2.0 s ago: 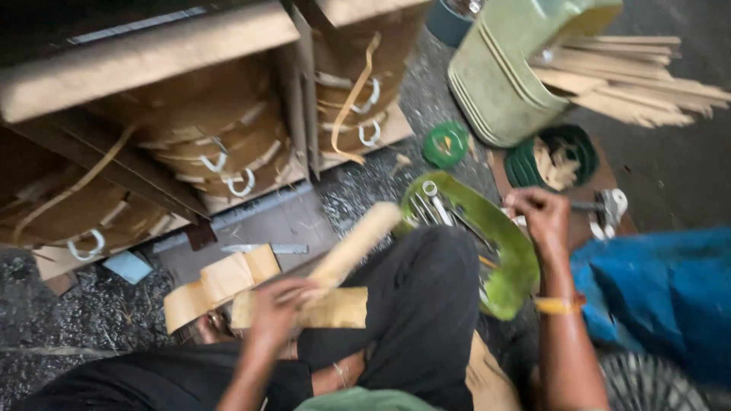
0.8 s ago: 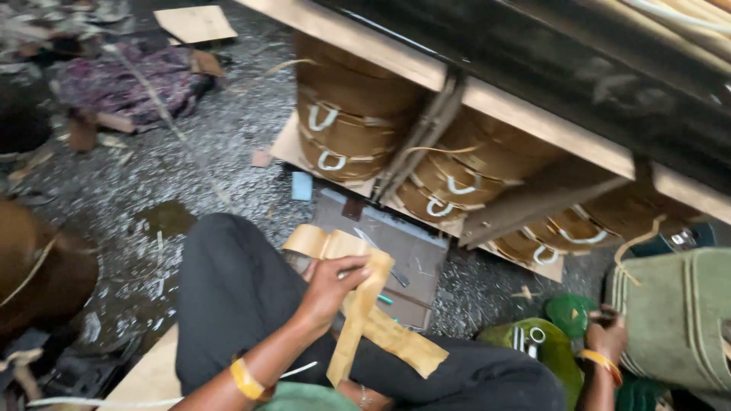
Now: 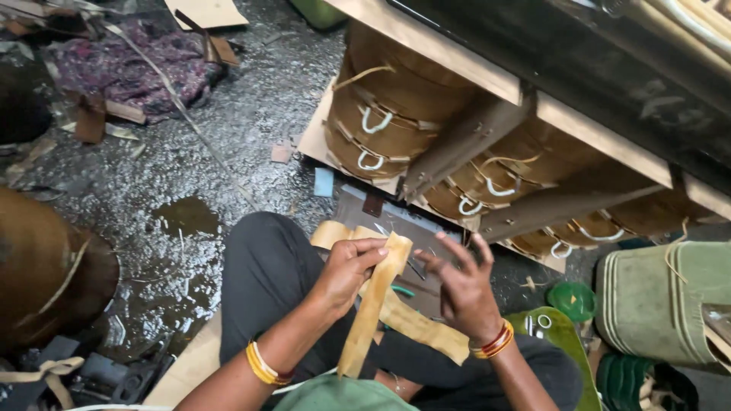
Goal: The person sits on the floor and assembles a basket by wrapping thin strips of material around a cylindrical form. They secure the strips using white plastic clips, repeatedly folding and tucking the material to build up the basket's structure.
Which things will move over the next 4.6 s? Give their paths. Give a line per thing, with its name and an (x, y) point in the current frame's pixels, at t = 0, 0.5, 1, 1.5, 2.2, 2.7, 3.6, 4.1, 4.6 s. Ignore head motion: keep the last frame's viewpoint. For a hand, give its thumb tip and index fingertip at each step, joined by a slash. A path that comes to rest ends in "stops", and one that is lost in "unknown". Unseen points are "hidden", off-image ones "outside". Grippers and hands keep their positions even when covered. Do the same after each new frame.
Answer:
folded tan paper strip: (371, 304) (393, 216) (386, 196) (386, 180) (388, 151) (392, 148) (349, 108) (365, 106) (371, 108)
left hand: (385, 251)/(397, 246) (367, 150)/(364, 128) (366, 136)/(374, 117) (369, 120)/(363, 109) (376, 149)/(388, 126) (378, 129)/(372, 120) (380, 142)/(363, 133) (390, 158)/(383, 133) (381, 147)/(384, 139)
right hand: (445, 278)/(429, 265) (406, 192)/(399, 187) (385, 151)/(382, 144) (381, 130)/(367, 125) (387, 143)/(378, 139) (394, 146)/(392, 144) (408, 148)/(394, 117) (396, 145)/(389, 116) (388, 127)/(391, 112)

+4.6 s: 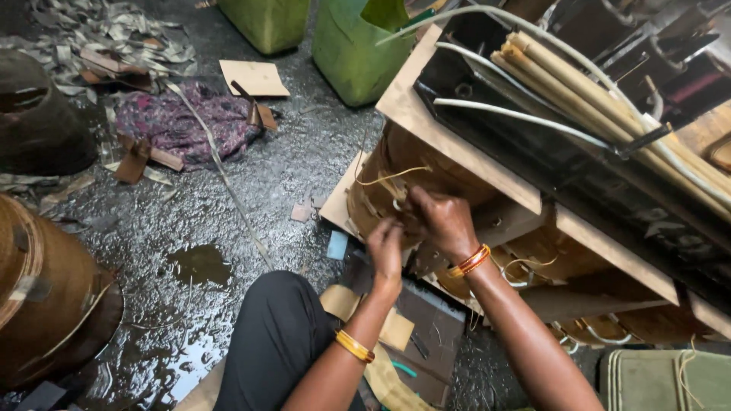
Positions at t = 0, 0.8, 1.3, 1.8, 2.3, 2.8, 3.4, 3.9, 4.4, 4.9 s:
folded tan paper strip: (394, 192) (395, 194) (395, 190) (395, 195) (396, 192) (394, 193) (393, 193) (419, 241) (423, 244) (425, 260)
left hand: (398, 226)/(402, 218) (403, 231)/(407, 219) (401, 211)/(390, 194) (399, 212)/(405, 208) (399, 215)/(407, 209) (396, 212)/(398, 208) (399, 212)/(403, 209) (430, 272)/(442, 277) (417, 229)/(416, 224) (419, 232)/(420, 234)
right hand: (409, 213)/(415, 202) (418, 213)/(408, 198) (416, 207)/(415, 198) (411, 208)/(411, 195) (410, 210)/(415, 197) (417, 207)/(411, 180) (420, 208)/(412, 181) (405, 209)/(412, 192) (410, 207)/(412, 192) (420, 219)/(409, 205)

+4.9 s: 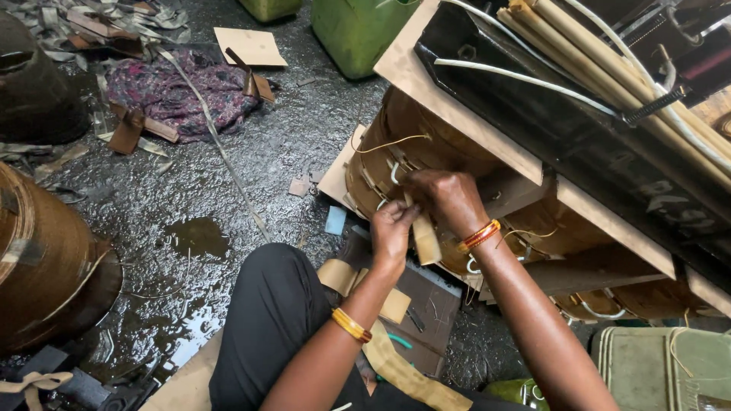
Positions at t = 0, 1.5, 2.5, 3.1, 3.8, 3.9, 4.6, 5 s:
folded tan paper strip: (424, 234) (388, 180) (365, 202) (376, 162) (377, 174) (377, 176) (378, 186) (397, 169)
left hand: (418, 206)/(420, 209) (384, 178)/(390, 178) (367, 184)/(376, 188) (374, 175)/(384, 171) (381, 189)/(390, 173) (390, 197)/(392, 177) (374, 169)/(385, 175) (388, 180)/(392, 178)
right hand: (419, 192)/(409, 178) (403, 202)/(404, 181) (394, 207)/(401, 181) (393, 187)/(398, 171) (395, 200)/(399, 201) (397, 198)/(401, 195) (404, 195)/(401, 176) (407, 186)/(411, 180)

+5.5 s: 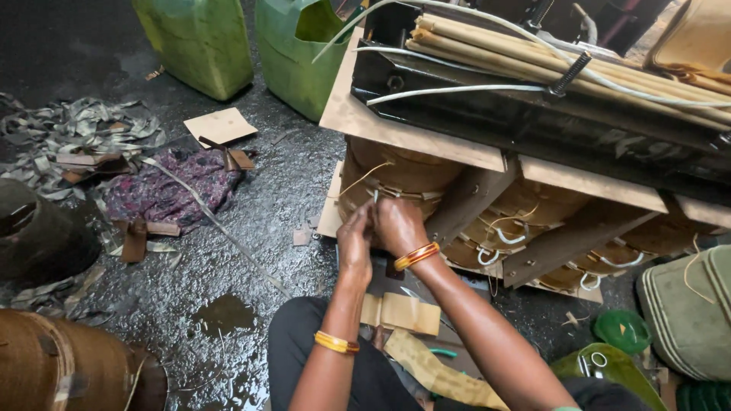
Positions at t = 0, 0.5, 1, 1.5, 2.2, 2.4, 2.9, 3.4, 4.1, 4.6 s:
folded tan paper strip: (376, 203) (371, 213) (376, 210) (382, 207) (339, 203) (330, 206) (316, 208) (371, 212) (386, 207) (385, 203)
left hand: (362, 215)/(372, 206) (370, 206)/(365, 210) (368, 203)/(373, 201) (366, 203)/(370, 199) (332, 218)/(340, 210) (324, 207)/(329, 199) (305, 211)/(312, 209) (355, 211)/(361, 212) (366, 209)/(386, 212) (398, 211)/(406, 200)
right hand: (375, 211)/(383, 216) (398, 224)/(391, 204) (378, 217)/(384, 222) (368, 228)/(373, 226) (394, 289)/(401, 257) (561, 321)/(570, 331) (618, 350)/(626, 318) (596, 320)/(603, 299) (402, 231)/(396, 219) (397, 210)/(398, 204)

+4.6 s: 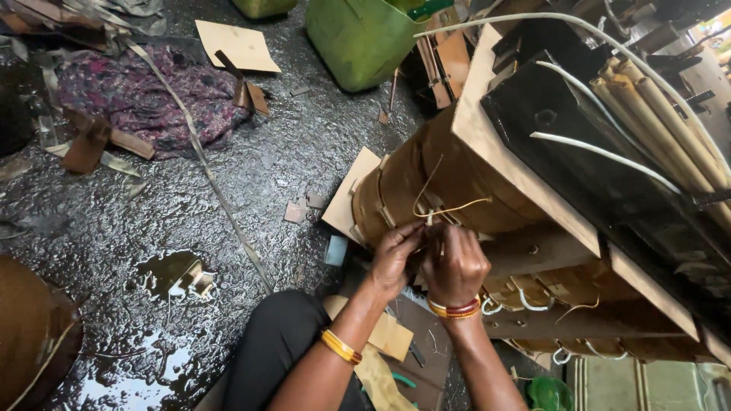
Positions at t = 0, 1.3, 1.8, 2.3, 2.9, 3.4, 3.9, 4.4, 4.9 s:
long tan paper strip: (379, 382) (379, 382) (379, 382) (379, 382) outside outside outside outside outside
short tan paper piece: hidden hidden hidden hidden hidden (387, 407) (362, 361) stops
left hand: (422, 232)/(433, 223) (413, 236)/(423, 224) (401, 237)/(412, 228) (388, 244)/(401, 262) outside/(420, 401) (433, 381)/(418, 383) outside outside outside
right hand: (436, 238)/(441, 232) (429, 239)/(441, 218) (424, 248)/(435, 219) outside outside outside outside outside outside

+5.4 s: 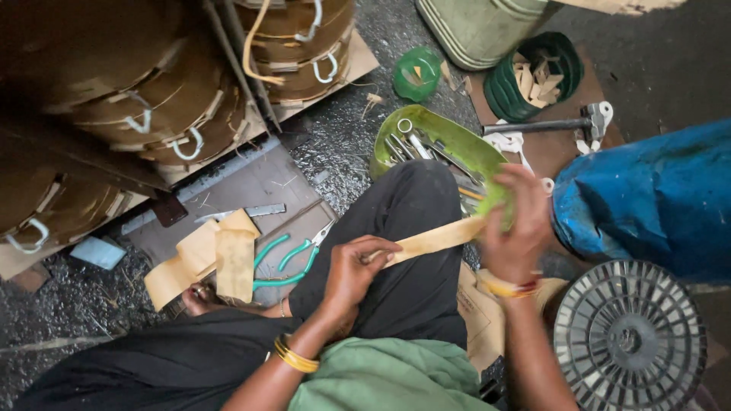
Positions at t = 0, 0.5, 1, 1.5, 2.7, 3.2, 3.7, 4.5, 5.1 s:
long tan paper strip: (432, 241) (370, 278) (300, 295) (271, 259) (202, 288) (170, 250) (160, 240) (88, 261) (108, 238)
left hand: (388, 258)/(394, 250) (347, 301)/(331, 285) (282, 315)/(286, 300) (258, 292)/(267, 274) (186, 248)/(175, 230) (77, 223)/(72, 213) (42, 229)/(38, 223) (21, 231)/(6, 228) (23, 227)/(11, 226)
right hand: (495, 213)/(493, 187) (360, 223)/(361, 177) (417, 82)/(406, 51) (401, 72)/(410, 42) (197, 239)/(192, 238) (164, 213)/(167, 208) (143, 222)/(142, 215) (76, 224)/(63, 219) (91, 229)/(83, 226)

